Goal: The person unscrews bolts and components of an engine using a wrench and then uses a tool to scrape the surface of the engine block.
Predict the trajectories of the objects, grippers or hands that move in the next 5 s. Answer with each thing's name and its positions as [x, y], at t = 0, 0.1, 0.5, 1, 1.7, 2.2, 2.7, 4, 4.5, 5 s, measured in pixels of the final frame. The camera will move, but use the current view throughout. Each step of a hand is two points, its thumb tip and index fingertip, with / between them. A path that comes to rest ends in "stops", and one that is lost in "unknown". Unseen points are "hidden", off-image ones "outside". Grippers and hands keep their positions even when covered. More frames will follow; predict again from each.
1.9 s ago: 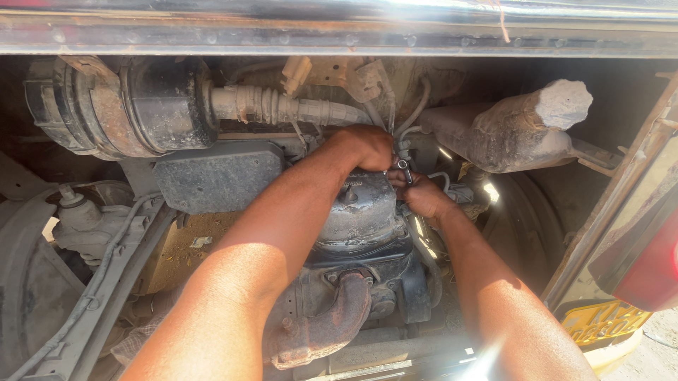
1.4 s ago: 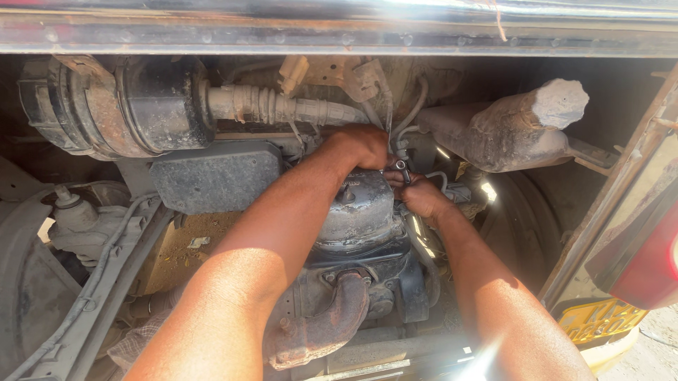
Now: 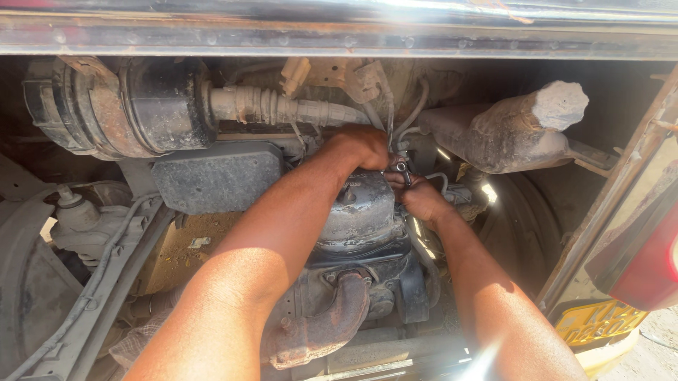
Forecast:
silver double-ended ring wrench: [407, 178] [407, 177] [408, 176] [409, 177] [410, 175] [498, 280] outside [446, 343] stops
long steel bolt: hidden hidden hidden hidden [374, 146] [297, 206] [294, 208] [293, 214] stops
left hand: [394, 164]/[377, 157] [387, 165]/[377, 158] [390, 168]/[379, 160] [400, 161]/[376, 160] [376, 139]/[361, 127] [306, 198]/[301, 183] [298, 196]/[298, 180] [303, 191]/[297, 189] [306, 201]/[298, 194] [304, 195]/[293, 191]
right hand: [388, 196]/[380, 179] [390, 197]/[382, 179] [392, 198]/[382, 178] [391, 197]/[381, 178] [393, 195]/[381, 170] [478, 276]/[464, 258] [438, 375]/[434, 369] [400, 315]/[410, 308] [402, 313]/[413, 310] [406, 313]/[417, 312]

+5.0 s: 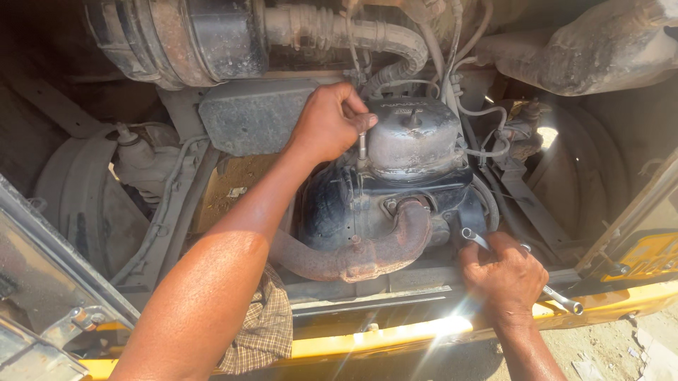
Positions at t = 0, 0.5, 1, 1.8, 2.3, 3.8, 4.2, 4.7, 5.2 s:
silver double-ended ring wrench: [520, 271] [532, 272] [532, 269] [530, 276] [530, 276] [496, 141] [495, 134] [522, 138] [486, 138]
long steel bolt: [362, 143] [370, 138] [369, 140] [365, 142] [365, 144] [365, 143] [369, 142] [370, 138] [374, 134]
left hand: [374, 122]/[362, 118] [380, 113]/[363, 114] [380, 113]/[362, 114] [380, 120]/[362, 119] [377, 122]/[360, 120] [378, 118]/[362, 118] [385, 116]/[366, 119] [386, 116]/[371, 111] [383, 110]/[373, 109]
right hand: [474, 244]/[484, 244] [478, 247]/[486, 241] [482, 244]/[489, 238] [477, 251]/[490, 246] [477, 251]/[489, 247] [547, 136]/[530, 124] [530, 142]/[510, 139] [558, 144]/[531, 140] [503, 139]/[486, 141]

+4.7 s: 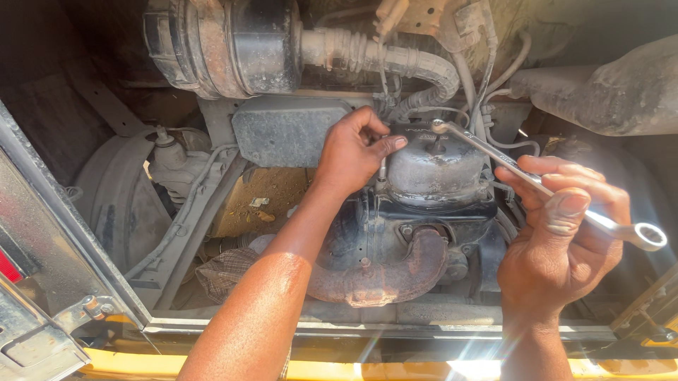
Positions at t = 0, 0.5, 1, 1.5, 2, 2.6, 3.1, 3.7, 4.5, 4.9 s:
silver double-ended ring wrench: [535, 183] [498, 177] [559, 181] [534, 184] [527, 186] [529, 180] [510, 185] [512, 185] [511, 182] [544, 182]
right hand: [573, 194]/[546, 186] [516, 181]/[499, 181] [597, 200]/[564, 183] [566, 190]/[546, 183] [561, 190]/[540, 185] [582, 184]/[553, 184] [545, 177]/[530, 173] [545, 175]/[534, 174] [545, 171]/[530, 175] [593, 189]/[567, 187]

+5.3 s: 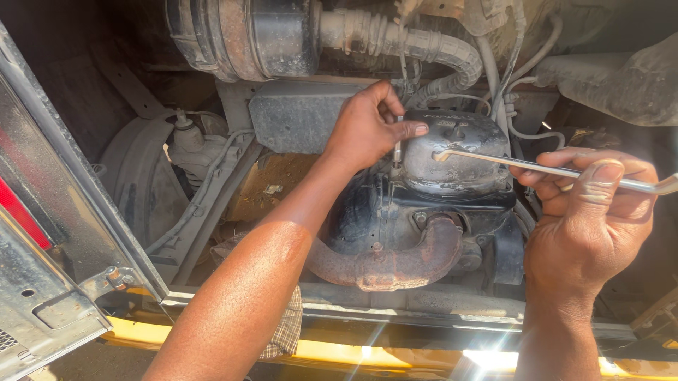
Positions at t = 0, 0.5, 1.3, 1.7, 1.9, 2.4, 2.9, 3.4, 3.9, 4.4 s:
silver double-ended ring wrench: [555, 171] [559, 175] [558, 177] [576, 177] [611, 179] [651, 177] [633, 178] [640, 176] [627, 176] [617, 177]
long steel bolt: [398, 144] [396, 114] [390, 129] stops
left hand: [421, 128]/[396, 120] [406, 95]/[390, 94] [403, 115]/[391, 113] [402, 114]/[400, 111] [405, 112]/[397, 111] [404, 107]/[393, 111] [404, 107]/[396, 105] [404, 112]/[394, 110] [410, 107]/[394, 111] [410, 107]/[395, 110]
right hand: [607, 176]/[585, 176] [610, 174]/[585, 172] [608, 173]/[587, 172] [635, 175]/[607, 180] [671, 175]/[635, 182] outside/[667, 191] outside/[656, 183] outside/[658, 184] outside/[655, 179] [675, 174]/[638, 181]

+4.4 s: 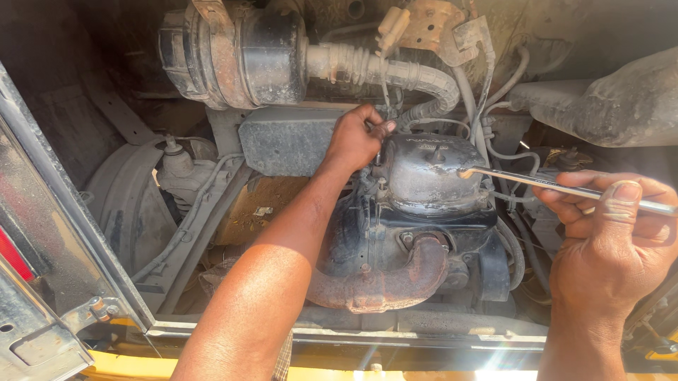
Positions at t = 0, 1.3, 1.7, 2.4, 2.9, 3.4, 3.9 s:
silver double-ended ring wrench: [579, 193] [554, 191] stops
right hand: [628, 190]/[598, 195] [595, 186]/[580, 185] stops

